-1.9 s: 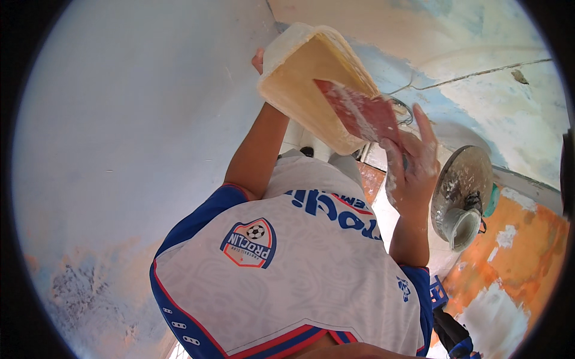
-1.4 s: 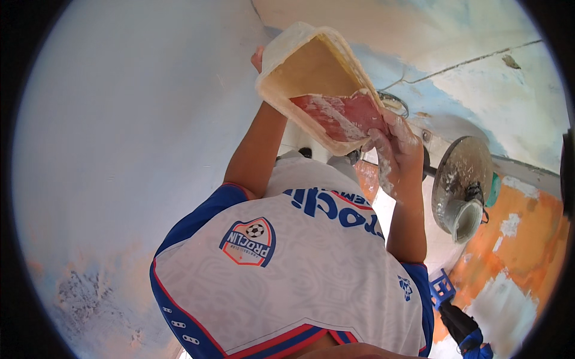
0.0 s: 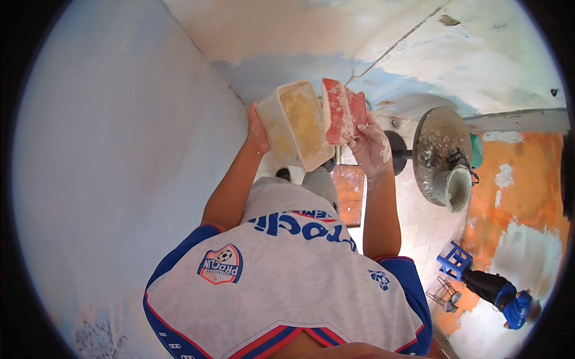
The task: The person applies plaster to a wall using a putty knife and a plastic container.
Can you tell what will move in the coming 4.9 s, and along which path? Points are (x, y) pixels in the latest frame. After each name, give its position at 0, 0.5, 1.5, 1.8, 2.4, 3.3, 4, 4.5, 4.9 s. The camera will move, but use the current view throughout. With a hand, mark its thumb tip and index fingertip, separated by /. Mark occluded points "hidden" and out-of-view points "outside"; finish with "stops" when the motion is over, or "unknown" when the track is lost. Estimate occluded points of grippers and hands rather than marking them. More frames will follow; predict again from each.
rectangular plastic plaster container: (294, 124) (313, 98) (235, 96) (235, 94) (238, 94) (234, 94) (234, 94) (235, 90) (232, 89)
red putty knife: (342, 112) (377, 66) outside hidden hidden outside outside outside hidden
left hand: (256, 101)/(287, 99) (269, 83)/(300, 73) (191, 98)/(214, 78) (192, 97)/(215, 78) (197, 94)/(219, 76) (195, 95)/(217, 78) (196, 95)/(217, 77) (197, 92)/(219, 74) (193, 93)/(214, 74)
right hand: (361, 127)/(355, 104) (394, 71)/(384, 48) outside unknown

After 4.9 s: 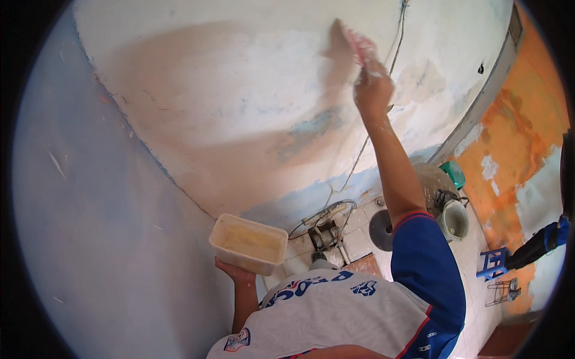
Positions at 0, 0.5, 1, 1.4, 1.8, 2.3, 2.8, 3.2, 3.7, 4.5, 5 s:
rectangular plastic plaster container: (248, 243) (247, 247) (250, 249) (248, 248) (248, 245) (250, 247) (267, 234) (318, 211) (356, 181) (369, 205) (373, 206)
red putty knife: (361, 48) (336, 95) (361, 80) (326, 107) (287, 170) (315, 147) (352, 169) (403, 174) (438, 162) (413, 196) (409, 199)
left hand: (216, 253)/(228, 233) (216, 258)/(228, 239) (217, 260)/(229, 240) (217, 258)/(228, 238) (218, 254)/(229, 234) (222, 254)/(233, 236) (233, 241)/(244, 221) (280, 221)/(292, 199) (312, 202)/(324, 166) (327, 226)/(330, 181) (327, 236)/(341, 197)
right hand: (348, 92)/(348, 79) (336, 120)/(330, 100) (345, 110)/(345, 92) (333, 131)/(326, 113) (302, 171)/(294, 161) (324, 161)/(319, 147) (361, 176)/(361, 170) (414, 179)/(413, 177) (448, 167)/(448, 156) (419, 194)/(415, 190) (420, 204)/(415, 198)

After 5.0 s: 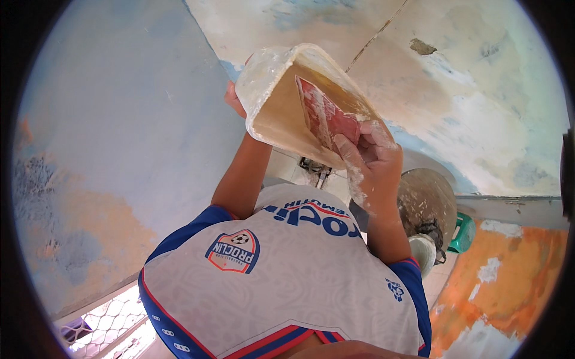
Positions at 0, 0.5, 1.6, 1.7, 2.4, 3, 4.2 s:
rectangular plastic plaster container: (301, 103) (288, 96) (216, 72) (217, 73) (230, 70) (229, 69) (234, 75)
red putty knife: (328, 117) (342, 103) outside outside (319, 11) outside (304, 4)
left hand: (221, 84)/(260, 56) (236, 92)/(262, 72) (194, 62)/(216, 53) (195, 61)/(216, 52) (209, 55)/(230, 51) (211, 54)/(233, 49) (212, 60)/(233, 55)
right hand: (340, 139)/(343, 128) (358, 119)/(367, 106) (336, 5)/outside (333, 10)/(332, 4) (317, 23)/(318, 17) (349, 3)/outside (312, 18)/(308, 15)

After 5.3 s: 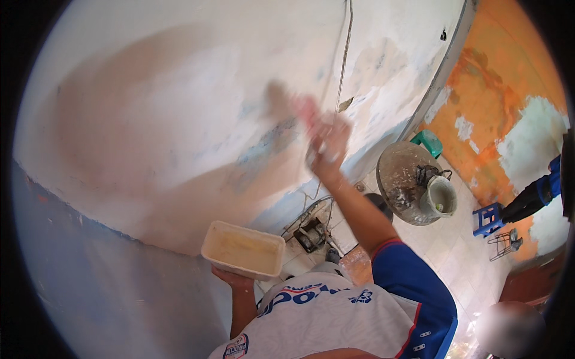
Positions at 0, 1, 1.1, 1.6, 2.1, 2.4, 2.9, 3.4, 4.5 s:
rectangular plastic plaster container: (243, 250) (256, 248) (263, 246) (305, 235) (331, 223) (335, 214) (335, 212) (341, 216) (277, 244)
red putty knife: (307, 112) (318, 115) (309, 158) (343, 215) (374, 223) (382, 217) (377, 199) (380, 198) (306, 258)
left hand: (213, 261)/(222, 240) (221, 254)/(232, 233) (225, 250)/(238, 228) (271, 240)/(283, 218) (301, 248)/(308, 223) (307, 243)/(311, 217) (307, 242)/(310, 212) (308, 241)/(312, 211) (232, 264)/(240, 240)
right hand: (311, 132)/(312, 127) (332, 134)/(328, 132) (331, 175)/(326, 176) (354, 212)/(352, 204) (374, 226)/(372, 220) (385, 219)/(386, 214) (386, 194)/(385, 190) (387, 185)/(380, 183) (317, 247)/(310, 240)

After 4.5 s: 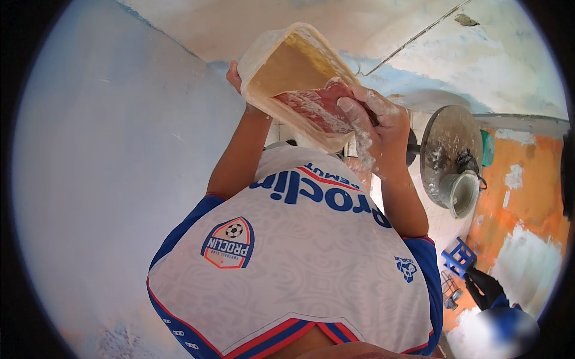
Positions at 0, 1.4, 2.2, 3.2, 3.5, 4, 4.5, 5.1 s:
rectangular plastic plaster container: (298, 81) (323, 88) (266, 110) (196, 135) (206, 130) (201, 142) (205, 142) (201, 151)
red putty knife: (322, 106) (388, 71) (398, 9) outside hidden hidden outside outside
left hand: (233, 73)/(261, 54) (275, 78)/(309, 68) (227, 127)/(245, 99) (166, 148)/(180, 120) (172, 144)/(188, 117) (169, 157)/(183, 130) (172, 156)/(187, 130) (170, 165)/(183, 138)
right hand: (344, 103)/(342, 89) (411, 71)/(404, 63) (402, 22)/(403, 9) outside unknown

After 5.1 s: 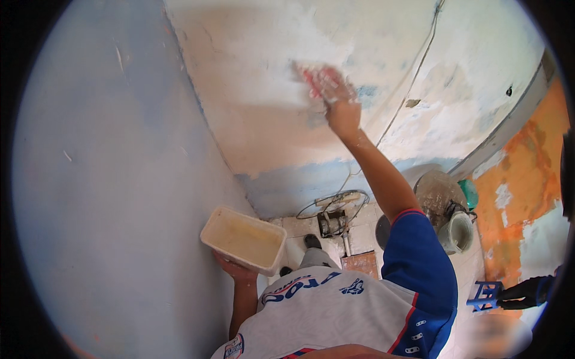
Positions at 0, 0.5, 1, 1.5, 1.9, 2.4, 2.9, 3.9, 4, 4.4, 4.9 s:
rectangular plastic plaster container: (243, 241) (247, 239) (255, 237) (255, 238) (251, 239) (250, 242) (254, 241) (253, 233) (254, 231) (261, 207) (270, 213)
red putty knife: (319, 81) (317, 109) (325, 112) (354, 46) (356, 27) (332, 52) (321, 72) (311, 112) (309, 83) (332, 89) (355, 47)
left hand: (213, 249)/(225, 229) (217, 248)/(230, 228) (223, 245)/(238, 225) (223, 246)/(239, 228) (219, 249)/(233, 229) (219, 253)/(232, 232) (220, 250)/(234, 229) (224, 235)/(238, 215) (223, 234)/(238, 213) (231, 217)/(245, 197) (242, 222)/(254, 202)
right hand: (330, 89)/(316, 73) (327, 113)/(316, 102) (333, 117)/(326, 108) (361, 67)/(353, 52) (364, 54)/(356, 36) (343, 72)/(331, 56) (336, 90)/(320, 76) (329, 114)/(313, 103) (335, 99)/(320, 83) (345, 106)/(332, 92) (361, 70)/(355, 55)

